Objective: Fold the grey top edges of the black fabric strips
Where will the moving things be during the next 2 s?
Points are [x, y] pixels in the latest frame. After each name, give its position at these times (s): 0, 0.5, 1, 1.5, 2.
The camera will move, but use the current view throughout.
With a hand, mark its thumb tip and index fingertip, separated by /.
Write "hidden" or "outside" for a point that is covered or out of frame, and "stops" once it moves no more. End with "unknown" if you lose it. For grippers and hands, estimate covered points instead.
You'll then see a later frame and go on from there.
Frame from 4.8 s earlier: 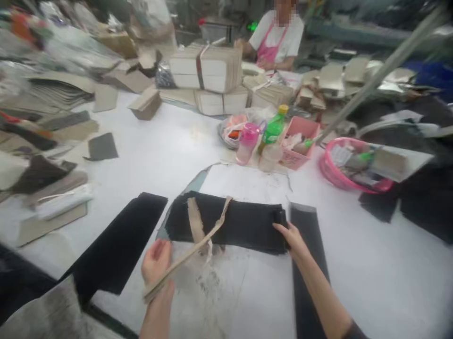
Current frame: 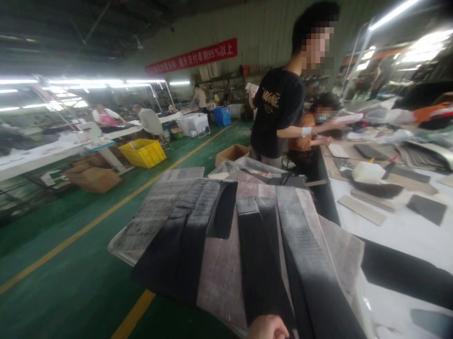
left hand: outside/[288, 338] [231, 322]/[238, 322] [186, 261]/[193, 260] [177, 255]/[184, 251] [177, 253]/[183, 250]

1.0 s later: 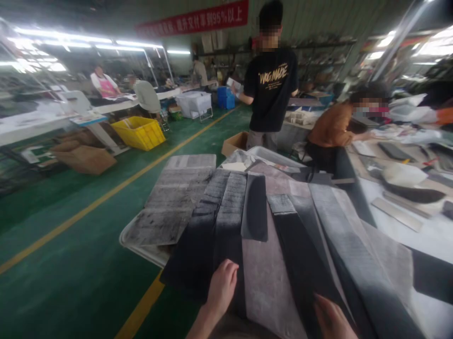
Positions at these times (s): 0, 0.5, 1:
left hand: [234, 271]/[241, 270] [215, 259]/[222, 255] [216, 258]/[222, 254]
right hand: [304, 295]/[299, 285] [255, 238]/[250, 232] [266, 228]/[264, 230]

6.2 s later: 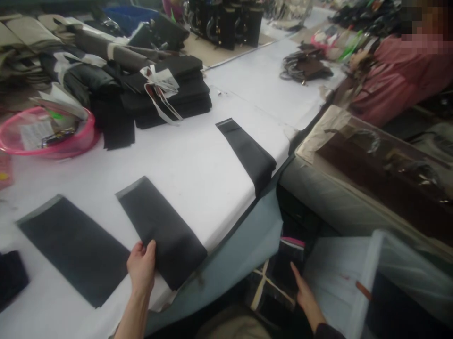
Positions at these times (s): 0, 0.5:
right hand: [292, 267]/[288, 260] [281, 256]/[286, 247]

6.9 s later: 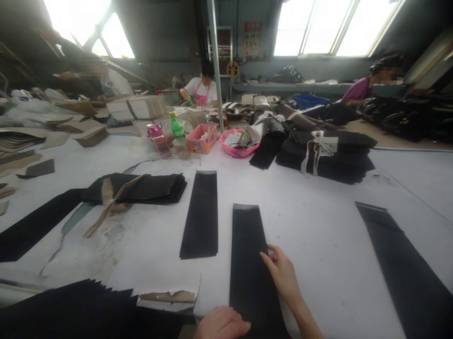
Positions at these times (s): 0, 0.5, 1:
black fabric strip with grey top edge: [253, 273] [238, 252] [208, 242]
right hand: [264, 251]/[265, 247] [244, 219]/[242, 219] [212, 199]/[212, 203]

